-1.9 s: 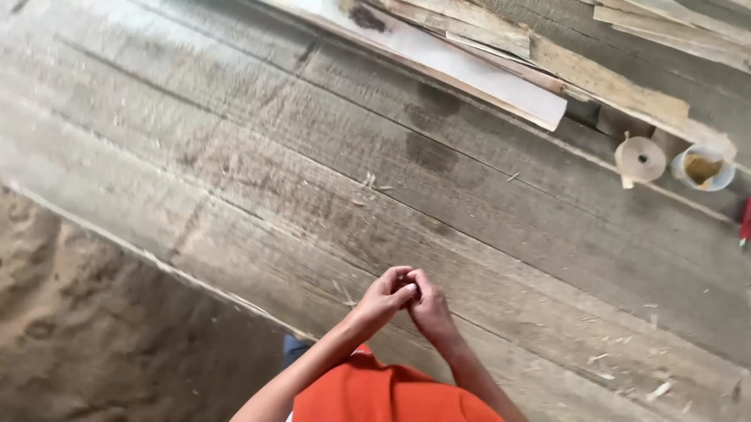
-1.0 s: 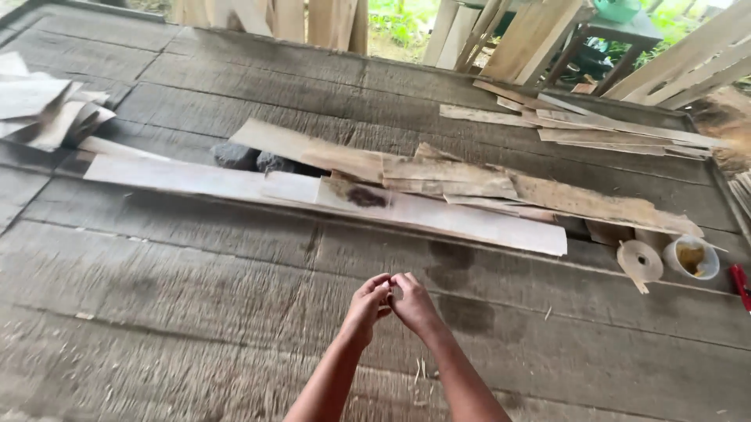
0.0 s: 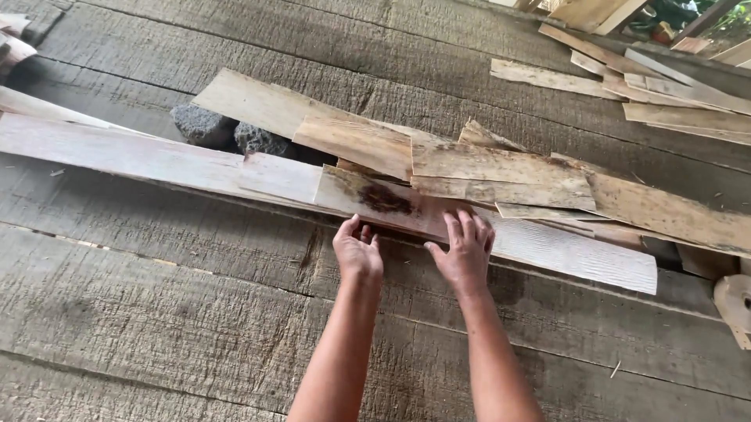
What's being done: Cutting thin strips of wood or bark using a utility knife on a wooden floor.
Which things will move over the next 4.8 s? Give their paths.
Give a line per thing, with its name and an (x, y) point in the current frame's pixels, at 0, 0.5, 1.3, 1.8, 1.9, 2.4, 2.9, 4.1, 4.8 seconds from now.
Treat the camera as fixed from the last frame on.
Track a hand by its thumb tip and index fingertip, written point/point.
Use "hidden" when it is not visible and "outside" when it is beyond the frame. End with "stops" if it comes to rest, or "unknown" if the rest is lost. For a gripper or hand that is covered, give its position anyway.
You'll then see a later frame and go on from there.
short wood strip with dark stain: (487, 232) (480, 227) (499, 286) outside outside outside outside outside outside
medium plain whitish wood strip: (282, 178) (280, 169) (261, 233) (285, 417) outside outside outside hidden hidden
long pale pinkish wood strip: (153, 158) (156, 148) (149, 219) (148, 366) (151, 401) outside outside hidden hidden
long curled tan wood strip: (53, 111) (63, 135) (85, 181) (88, 317) (89, 351) (274, 413) outside outside outside
left hand: (356, 213)/(353, 215) (362, 199)/(350, 209) (350, 259)/(339, 264) outside outside outside outside outside outside
right hand: (429, 247)/(446, 214) (427, 244)/(443, 206) (445, 302)/(445, 256) outside outside outside outside outside outside

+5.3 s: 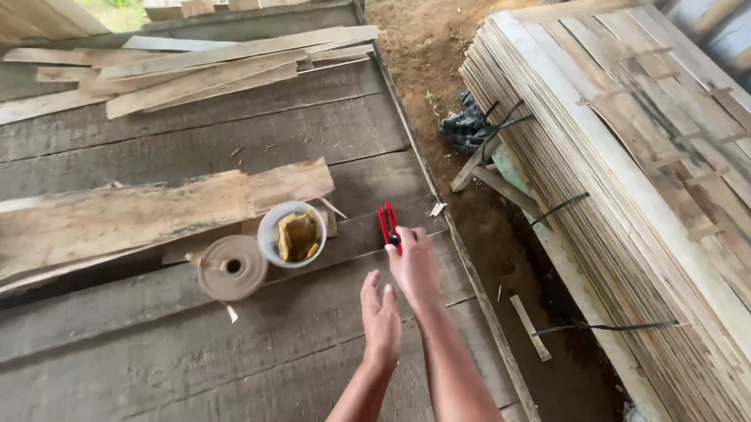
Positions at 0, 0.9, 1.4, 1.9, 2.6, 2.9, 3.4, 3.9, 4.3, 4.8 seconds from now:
red utility knife: (390, 226) (408, 339) outside outside outside outside outside outside outside outside
left hand: (389, 292)/(377, 273) (391, 400)/(398, 392) outside outside outside outside outside outside outside outside
right hand: (392, 249)/(397, 230) (386, 373)/(398, 349) outside outside outside outside outside outside outside outside

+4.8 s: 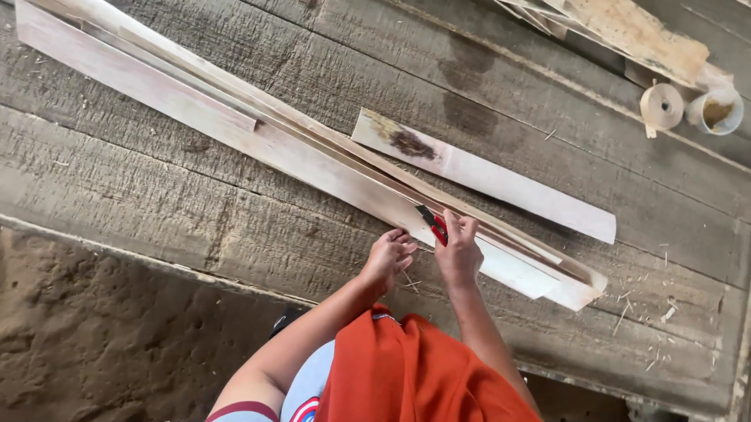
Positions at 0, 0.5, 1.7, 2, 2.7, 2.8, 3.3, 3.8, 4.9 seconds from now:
red utility knife: (437, 227) (431, 227) (413, 217) (427, 237) (406, 210) (414, 208) (452, 237) (409, 246) (393, 256)
medium plain whitish wood strip: (397, 209) (396, 216) (467, 160) stops
long pale pinkish wood strip: (194, 108) (194, 108) (309, 183) (311, 207) (323, 217) (327, 219) (363, 225) (347, 223) (270, 203)
left hand: (409, 247)/(398, 231) (398, 249)/(391, 234) (402, 253)/(394, 239) (393, 236)/(389, 238) (402, 261)/(399, 262) (403, 261)/(400, 262) (392, 246)/(387, 253) (391, 248)/(391, 249) (340, 239)/(334, 236)
right hand: (441, 237)/(447, 216) (431, 229)/(436, 221) (419, 227)/(421, 219) (427, 254)/(420, 240) (403, 217)/(417, 210) (409, 212)/(422, 209) (447, 249)/(446, 237) (408, 258)/(408, 241) (396, 258)/(396, 237)

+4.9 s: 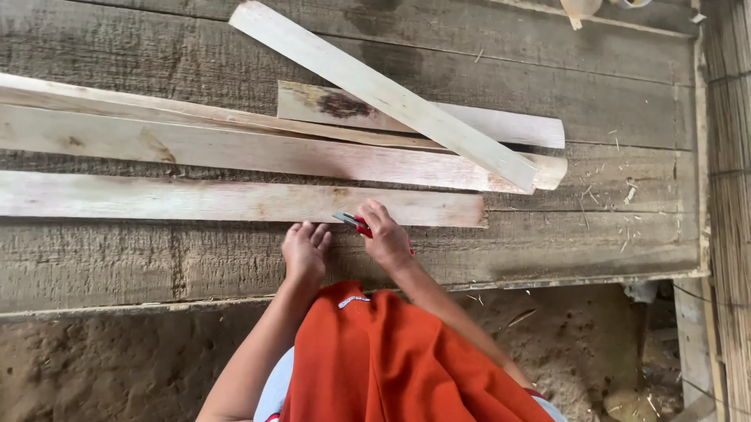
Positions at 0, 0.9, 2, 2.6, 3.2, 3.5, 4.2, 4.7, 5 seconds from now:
red utility knife: (361, 226) (444, 212) (391, 166) (397, 187) (435, 201) (470, 209) (433, 231) (430, 215) (430, 224)
long pale pinkish wood strip: (223, 200) (231, 208) (223, 227) (227, 217) (208, 213) (224, 210) (237, 211) stops
left hand: (305, 222)/(299, 220) (358, 228)/(358, 190) (337, 192)/(322, 150) (380, 234)/(382, 209) (334, 211)/(351, 194) (382, 223)/(390, 199) (417, 220)/(410, 183) stops
right hand: (365, 228)/(360, 207) (443, 212)/(446, 209) (395, 165)/(391, 137) (400, 189)/(398, 177) (428, 199)/(436, 189) (468, 204)/(467, 208) (427, 237)/(432, 234) (429, 222)/(432, 219) (429, 233)/(435, 224)

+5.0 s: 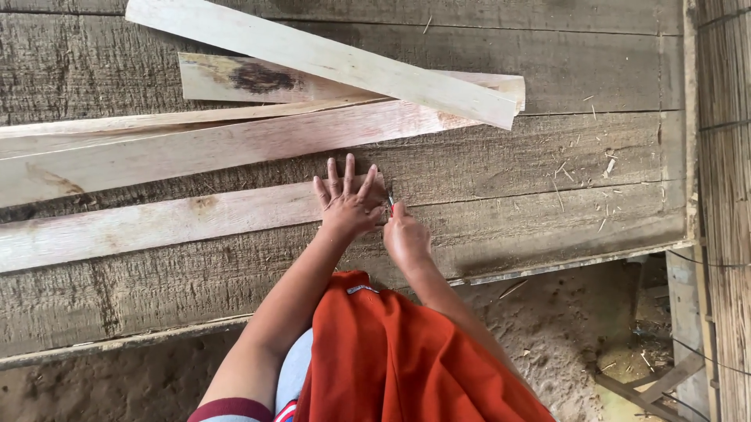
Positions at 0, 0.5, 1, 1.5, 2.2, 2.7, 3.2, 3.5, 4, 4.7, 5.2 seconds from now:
red utility knife: (392, 210) (392, 224) (392, 209) (392, 228) (399, 205) (414, 206) (390, 202) (390, 219) (392, 200) (391, 222) (392, 231)
right hand: (391, 220)/(397, 209) (391, 236)/(397, 226) (390, 221)/(395, 215) (390, 239)/(395, 231) (387, 215)/(400, 202) (401, 207)/(411, 201) (391, 202)/(395, 198) (388, 217)/(393, 210) (390, 194)/(396, 190) (388, 222)/(394, 212) (389, 237)/(397, 232)

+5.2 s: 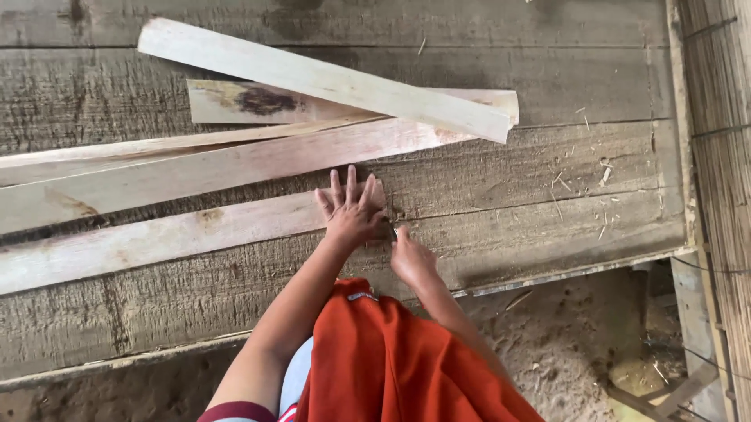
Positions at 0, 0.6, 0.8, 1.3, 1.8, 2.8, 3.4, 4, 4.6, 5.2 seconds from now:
red utility knife: (394, 238) (431, 225) (431, 225) (431, 225) (431, 225) (426, 214) (387, 227) (379, 230) (369, 234) (381, 235)
long pale pinkish wood strip: (176, 234) (137, 239) (146, 237) (150, 113) (231, 81) (179, 242) (221, 267) (245, 256) (304, 251) (380, 262)
left hand: (379, 216)/(369, 177) (343, 236)/(344, 233) (336, 236)/(345, 238) (310, 210)/(297, 204) (320, 189)/(314, 175) (297, 236)/(283, 195) (364, 254)/(369, 209) (310, 251)/(311, 235) (319, 249)/(323, 233) (349, 246)/(354, 236)
right hand: (392, 244)/(400, 239) (351, 224)/(349, 173) (359, 208)/(362, 199) (348, 233)/(350, 227) (383, 216)/(379, 211) (421, 224)/(422, 211) (386, 225)/(383, 210) (378, 237)/(379, 220) (367, 245)/(366, 225) (382, 244)/(380, 244)

